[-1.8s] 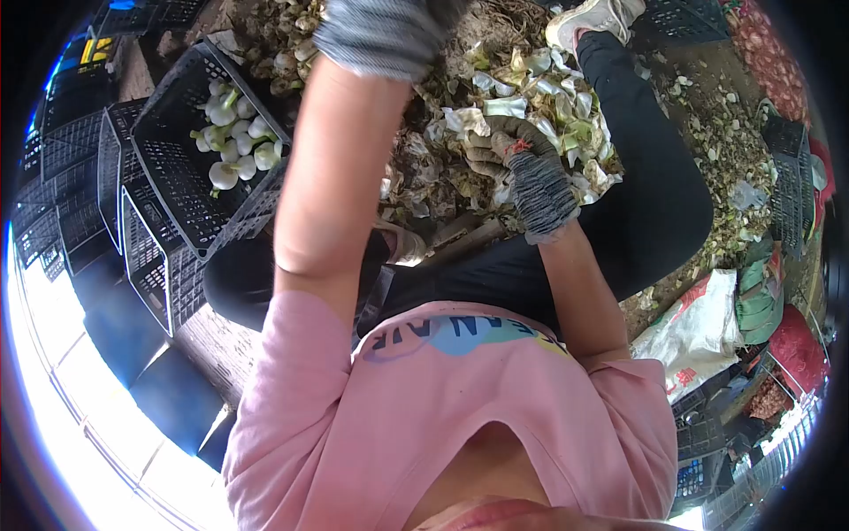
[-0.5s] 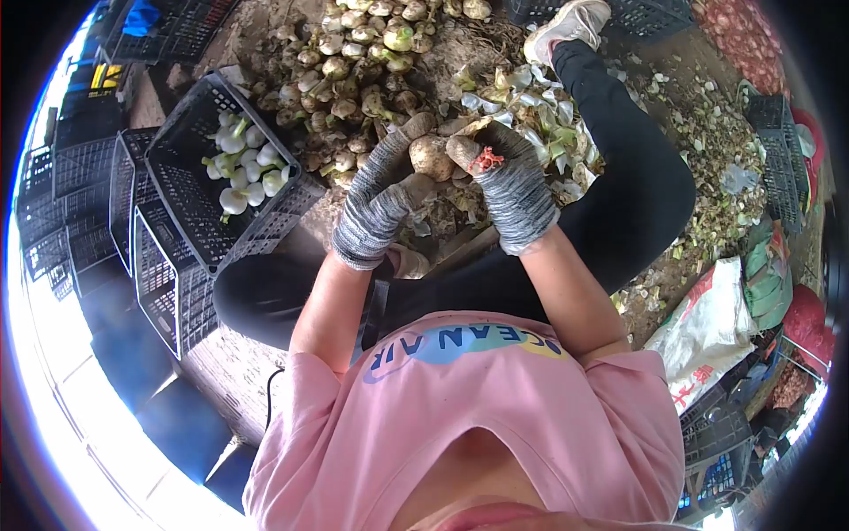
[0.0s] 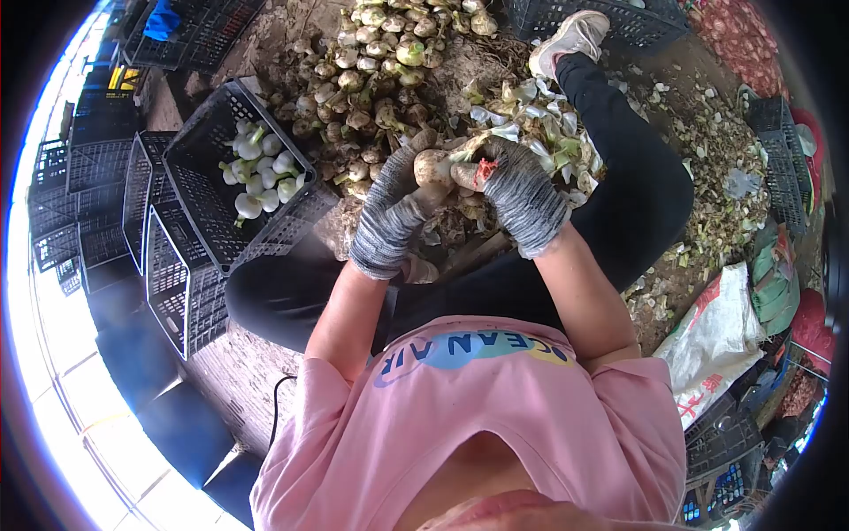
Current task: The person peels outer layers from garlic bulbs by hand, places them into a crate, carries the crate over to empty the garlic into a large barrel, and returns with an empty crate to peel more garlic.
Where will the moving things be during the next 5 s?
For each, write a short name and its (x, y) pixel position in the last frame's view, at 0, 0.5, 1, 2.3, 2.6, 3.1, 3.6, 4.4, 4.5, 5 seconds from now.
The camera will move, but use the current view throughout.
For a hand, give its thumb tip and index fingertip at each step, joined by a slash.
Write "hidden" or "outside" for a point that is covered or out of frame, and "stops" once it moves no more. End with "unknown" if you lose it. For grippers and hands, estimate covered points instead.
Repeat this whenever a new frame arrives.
small garlic bulb with green stem: (432, 167) (426, 159) (403, 137) (445, 151) (451, 151) hidden hidden hidden hidden hidden
left hand: (429, 191)/(430, 141) (440, 163)/(419, 128) (400, 127)/(422, 99) (451, 190)/(448, 179) (441, 187)/(445, 188) (451, 8)/outside (406, 108)/(415, 87) (450, 204)/(431, 131) (435, 212)/(432, 142) (436, 172)/(427, 148)
right hand: (451, 172)/(453, 163) (462, 157)/(457, 135) (473, 145)/(471, 119) (507, 113)/(499, 95) (536, 90)/(531, 79) (503, 132)/(506, 125) (496, 121)/(493, 106) (464, 161)/(457, 151) (463, 173)/(465, 152) (479, 167)/(470, 156)

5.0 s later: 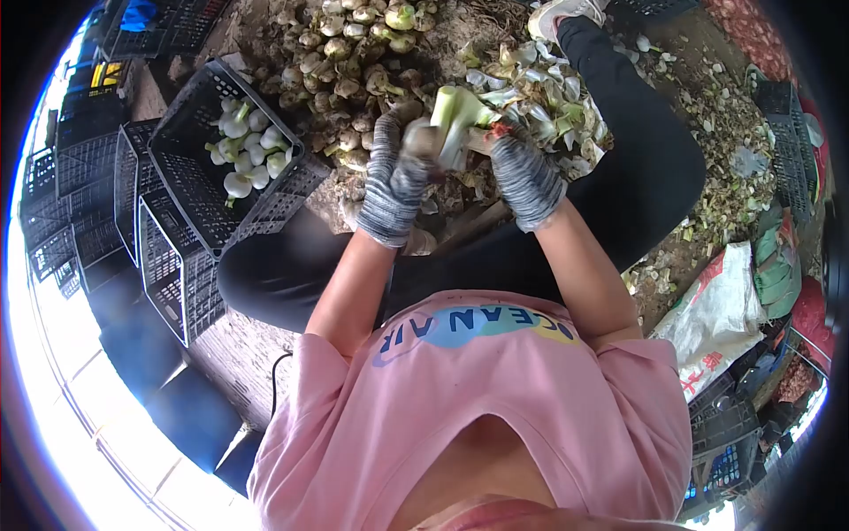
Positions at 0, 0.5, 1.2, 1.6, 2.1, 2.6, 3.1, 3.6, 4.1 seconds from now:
garlic bulb with green stem: (427, 137) (407, 123) (427, 133) (434, 120) (439, 123) (414, 139) (421, 158) (203, 122) hidden
left hand: (427, 140)/(419, 113) (406, 160)/(404, 100) (419, 161)/(420, 103) (400, 111)/(434, 103) (424, 127)/(419, 96) (381, 148)/(409, 114) (419, 159)/(424, 142) (209, 144)/(229, 107) (438, 54)/(428, 45)
right hand: (477, 132)/(468, 120) (485, 110)/(492, 87) (469, 124)/(461, 108) (467, 132)/(470, 123) (458, 151)/(470, 125) (558, 72)/(555, 60) (454, 153)/(449, 124) (657, 53)/(658, 44) (664, 57)/(664, 51)

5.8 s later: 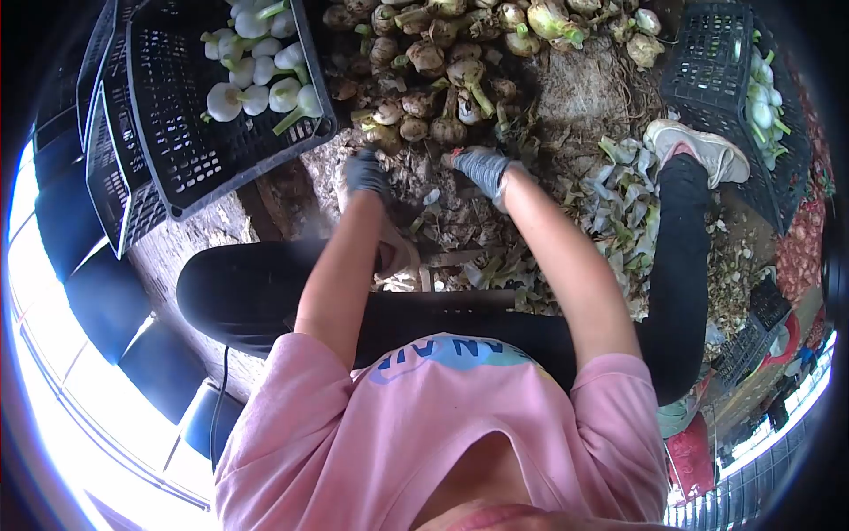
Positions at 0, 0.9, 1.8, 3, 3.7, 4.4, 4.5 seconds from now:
large garlic bulb with green stem: hidden (524, 101) (515, 345) (539, 305) (554, 287) (468, 238) (262, 148)
left hand: (391, 149)/(387, 146) (540, 135)/(520, 56) (499, 330)/(555, 314) (536, 339)/(554, 270) (543, 314)/(551, 241) (411, 237)/(455, 191) (245, 205)/(312, 135)
right hand: (446, 147)/(450, 148) (607, 127)/(602, 114) (563, 354)/(574, 333) (558, 319)/(572, 294) (564, 318)/(583, 302) (542, 310)/(550, 281) (544, 302)/(552, 270)

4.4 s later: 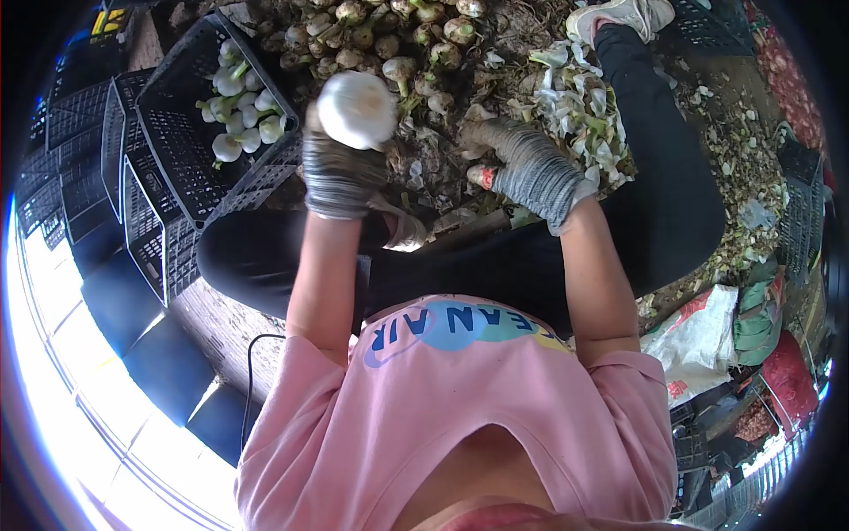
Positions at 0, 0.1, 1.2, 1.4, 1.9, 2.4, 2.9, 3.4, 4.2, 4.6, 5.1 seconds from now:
large garlic bulb with green stem: (356, 110) (221, 105) hidden hidden hidden hidden hidden hidden hidden hidden hidden
garlic bulb with thin stem: hidden hidden (451, 107) (444, 123) (447, 140) (435, 112) (427, 116) (415, 121) (387, 92) (419, 99) (444, 107)
left hand: (302, 112)/(333, 86) (216, 137)/(250, 96) (468, 134)/(448, 76) (468, 160)/(444, 91) (472, 177)/(449, 107) (395, 106)/(434, 98) (412, 130)/(424, 83) (388, 149)/(406, 72) (366, 105)/(385, 82) (392, 106)/(416, 96) (408, 108)/(424, 103)
right hand: (479, 166)/(471, 136) (478, 159)/(472, 129) (489, 122)/(481, 96) (495, 123)/(486, 99) (481, 139)/(482, 114) (477, 134)/(477, 101) (520, 126)/(487, 110) (500, 129)/(505, 89) (539, 125)/(546, 89) (471, 144)/(472, 101) (493, 122)/(498, 104)

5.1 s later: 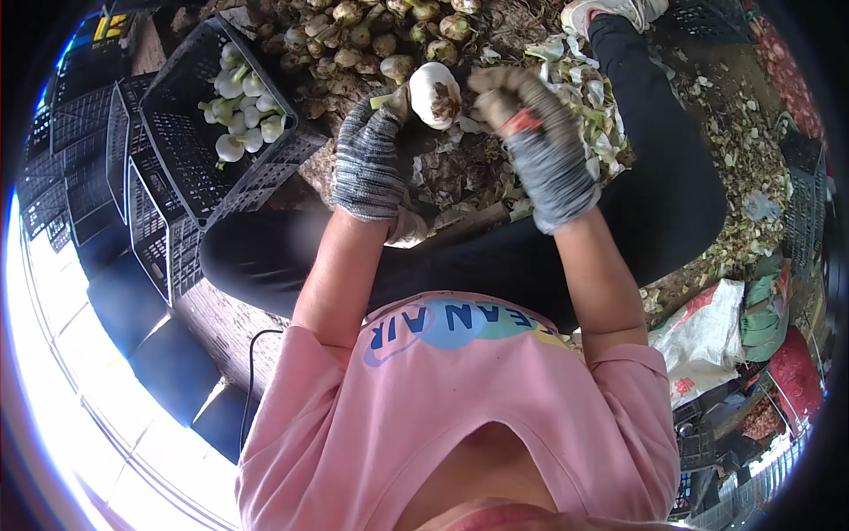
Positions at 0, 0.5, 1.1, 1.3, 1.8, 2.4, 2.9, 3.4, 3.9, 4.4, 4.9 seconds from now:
garlic bulb with thin stem: (432, 96) (459, 91) hidden hidden hidden hidden hidden hidden hidden hidden hidden
large garlic bulb with thick stem: hidden hidden hidden hidden hidden (439, 143) (429, 119) (418, 122) (417, 125) (422, 116) (441, 107)
left hand: (396, 98)/(413, 93) (429, 92)/(432, 85) (417, 14)/(418, 4) (422, 79)/(419, 70) (420, 88)/(393, 74) (461, 182)/(442, 98) (367, 92)/(442, 101) (373, 136)/(437, 104) (358, 116)/(446, 74) (388, 134)/(433, 86) (438, 139)/(413, 57)
right hand: (478, 107)/(483, 88) (486, 101)/(491, 86) (511, 97)/(522, 62) (521, 78)/(526, 54) (507, 78)/(510, 73) (469, 125)/(465, 104) (491, 121)/(483, 86) (517, 89)/(512, 76) (600, 67)/(599, 58) (477, 120)/(477, 90) (486, 111)/(490, 92)

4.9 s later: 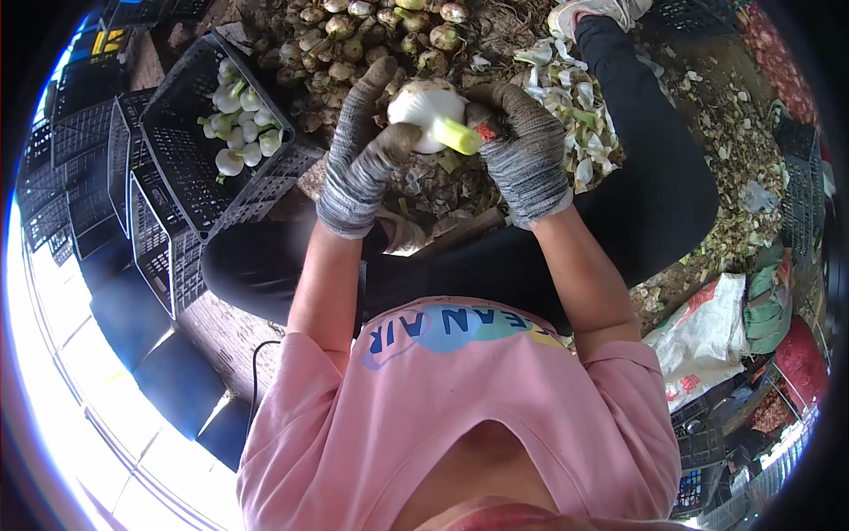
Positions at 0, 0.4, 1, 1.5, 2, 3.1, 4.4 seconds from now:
large garlic bulb with thick stem: (427, 115) (429, 123) (401, 133) (415, 131) (426, 125) (428, 133) hidden
left hand: (423, 146)/(399, 68) (413, 167)/(398, 77) (373, 156)/(379, 99) (375, 145)/(383, 99) (385, 152)/(383, 109) (408, 155)/(400, 119) (333, 101)/(335, 91)
right hand: (471, 117)/(474, 98) (475, 103)/(473, 89) (481, 102)/(466, 84) (492, 93)/(487, 87) (464, 117)/(475, 91) (462, 122)/(466, 103) (500, 88)/(501, 60)

